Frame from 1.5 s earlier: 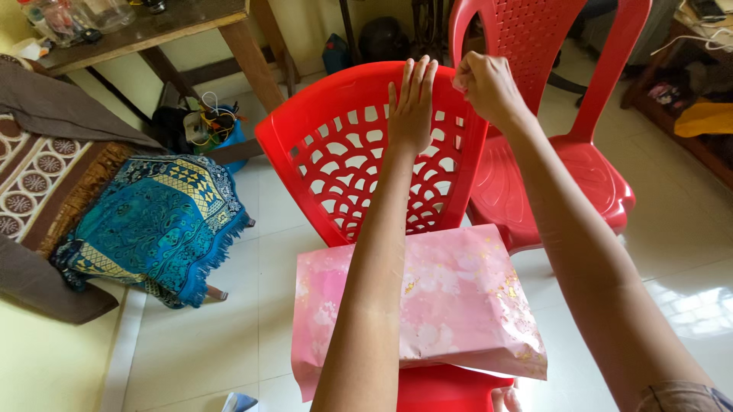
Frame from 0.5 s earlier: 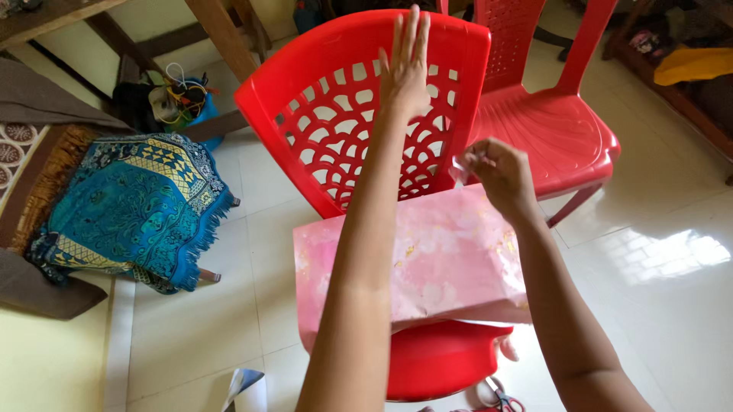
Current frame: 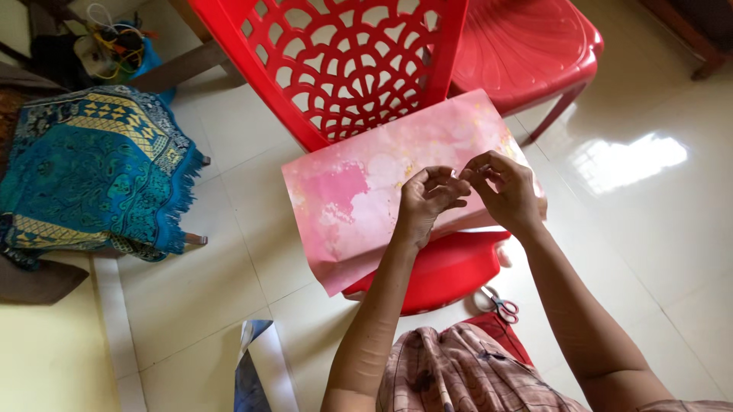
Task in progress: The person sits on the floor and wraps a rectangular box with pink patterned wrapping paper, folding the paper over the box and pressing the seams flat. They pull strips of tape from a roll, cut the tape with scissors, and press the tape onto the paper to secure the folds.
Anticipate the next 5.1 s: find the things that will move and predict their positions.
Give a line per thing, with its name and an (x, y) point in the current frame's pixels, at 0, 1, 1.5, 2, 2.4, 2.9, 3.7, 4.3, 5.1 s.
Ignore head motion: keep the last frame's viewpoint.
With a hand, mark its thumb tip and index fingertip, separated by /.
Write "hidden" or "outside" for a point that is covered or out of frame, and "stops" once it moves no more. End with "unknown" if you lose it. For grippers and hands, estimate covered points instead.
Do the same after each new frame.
strip of clear tape: (456, 174) (529, 212) (509, 249) (499, 229) hidden hidden hidden hidden hidden
left hand: (456, 184)/(451, 173) (523, 231)/(526, 210) (478, 223)/(474, 189) (497, 212)/(497, 167) (493, 214)/(497, 170) (476, 204)/(490, 173) (473, 223)/(472, 217) (473, 219)/(469, 212) (471, 219)/(469, 210)
right hand: (470, 176)/(468, 170) (526, 226)/(532, 219) (525, 261)/(512, 249) (505, 236)/(497, 233) (512, 218)/(523, 212) (498, 225)/(499, 217) (500, 226)/(492, 220) (490, 238)/(487, 231) (486, 230)/(481, 222)

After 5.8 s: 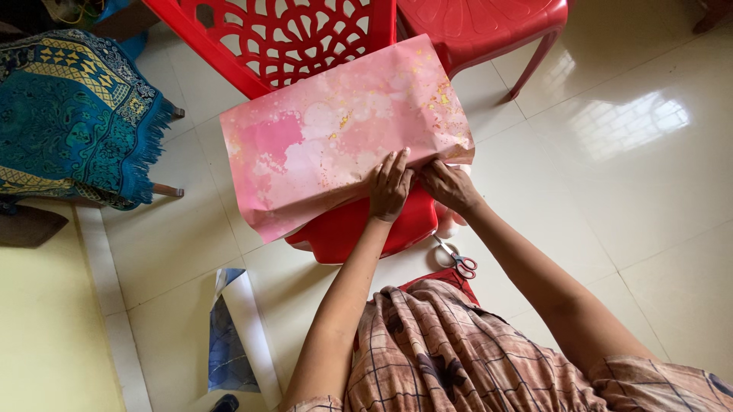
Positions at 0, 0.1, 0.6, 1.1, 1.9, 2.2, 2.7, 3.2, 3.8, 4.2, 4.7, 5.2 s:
pink patterned wrapping paper: (345, 135) (344, 135) (346, 132) (344, 133) (346, 133) (346, 133) (364, 130) (376, 129) (374, 129) (372, 129) (384, 136) (373, 134)
left hand: (408, 167)/(406, 160) (408, 166)/(407, 163) (410, 168)/(408, 171) (415, 170)/(408, 156) (415, 170)/(412, 170) (409, 172)/(407, 164) (289, 215)/(280, 203) (321, 230)/(309, 230) (305, 223)/(304, 221) (294, 225)/(277, 227) (314, 196)/(324, 161) (311, 198)/(316, 162)
right hand: (423, 179)/(421, 171) (423, 180)/(420, 171) (424, 175)/(428, 171) (430, 169)/(438, 166) (431, 174)/(435, 172) (423, 181)/(426, 180) (345, 194)/(340, 175) (345, 209)/(328, 209) (342, 211)/(323, 212) (337, 211)/(322, 210) (342, 212)/(330, 211) (330, 211)/(323, 207)

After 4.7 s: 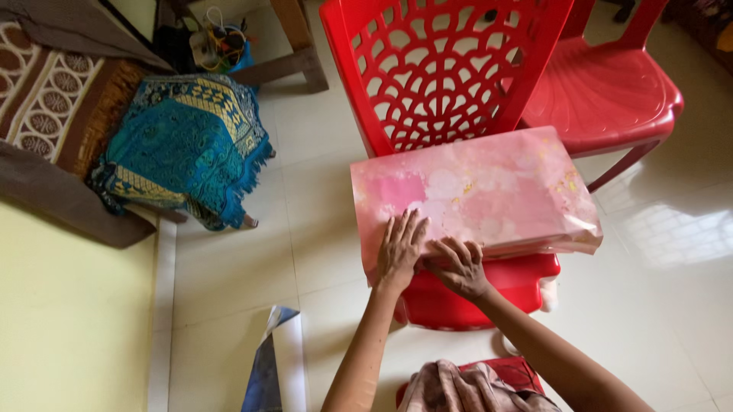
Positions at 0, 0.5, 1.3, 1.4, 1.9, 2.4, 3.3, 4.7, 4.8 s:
pink patterned wrapping paper: (470, 201) (460, 196) (452, 191) stops
left hand: (407, 246)/(426, 215) (404, 246)/(417, 214) (414, 109)/(387, 58) (401, 68)/(374, 9) (348, 29)/outside (352, 27)/outside (351, 33)/outside (353, 39)/outside (352, 41)/outside
right hand: (433, 266)/(424, 262) (422, 262)/(416, 257) (455, 82)/(452, 63) (444, 69)/(443, 50) (386, 8)/outside outside outside outside outside

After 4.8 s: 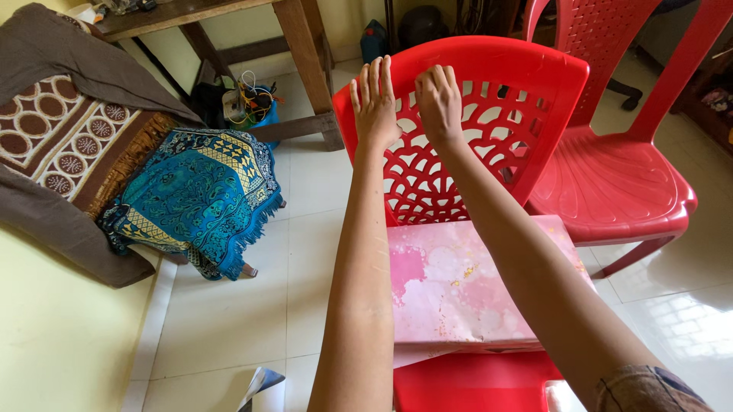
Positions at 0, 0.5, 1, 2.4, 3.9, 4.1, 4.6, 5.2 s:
pink patterned wrapping paper: (467, 286) (467, 286) (467, 286) (467, 286) (467, 286) (467, 286) (479, 280) (483, 281)
strip of clear tape: hidden (423, 70) (421, 69) (457, 237) outside (461, 399) (422, 352) hidden
left hand: (381, 123)/(384, 56) (380, 123)/(385, 57) (382, 125)/(379, 60) (434, 294)/(453, 280) (443, 406)/(440, 399) (413, 379)/(406, 370) (415, 344)/(409, 334) (407, 341)/(407, 338)
right hand: (422, 77)/(422, 78) (439, 79)/(439, 65) (432, 66)/(433, 67) (482, 248)/(486, 247) (466, 407)/(472, 389) (463, 394)/(466, 385) (427, 363)/(430, 358) (421, 350)/(427, 349)

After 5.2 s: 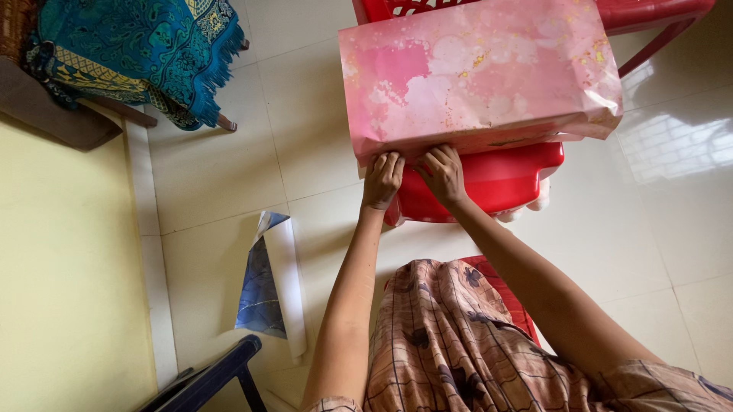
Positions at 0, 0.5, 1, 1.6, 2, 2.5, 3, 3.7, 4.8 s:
pink patterned wrapping paper: (478, 78) (483, 77) (483, 77) (479, 75) (479, 73) (478, 71) (472, 70) (511, 54) (498, 62)
left hand: (400, 160)/(399, 157) (399, 160)/(400, 157) (398, 159)/(400, 153) (398, 158)/(394, 155) (403, 156)/(395, 158) (407, 154)/(388, 131) (385, 147)/(389, 130) (425, 147)/(388, 125) (500, 125)/(519, 101)
right hand: (414, 165)/(420, 162) (411, 160)/(418, 158) (412, 157)/(418, 155) (412, 157)/(416, 154) (419, 152)/(425, 149) (424, 151)/(432, 118) (415, 149)/(433, 117) (491, 144)/(504, 106) (564, 125)/(586, 124)

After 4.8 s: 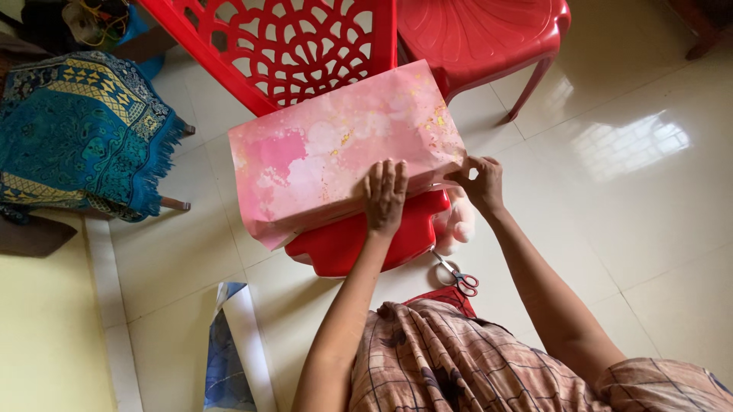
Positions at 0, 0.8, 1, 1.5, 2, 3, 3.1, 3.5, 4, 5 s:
pink patterned wrapping paper: (346, 151) (348, 149) (347, 147) (346, 149) (346, 148) (344, 136) (349, 143) (349, 144) (348, 152) (345, 156)
left hand: (395, 183)/(401, 163) (415, 183)/(400, 162) (383, 185)/(379, 174) (299, 214)/(277, 211) (323, 191)/(286, 170) (299, 117)/(272, 102) (324, 120)/(299, 100) (287, 132)/(250, 124) (357, 149)/(339, 123) (372, 209)/(349, 193)
right hand: (446, 177)/(464, 173) (419, 177)/(410, 152) (428, 176)/(419, 154) (429, 175)/(428, 158) (391, 187)/(394, 158) (337, 116)/(338, 83) (333, 121)/(318, 94) (388, 105)/(400, 74) (366, 145)/(362, 110) (389, 204)/(394, 180)

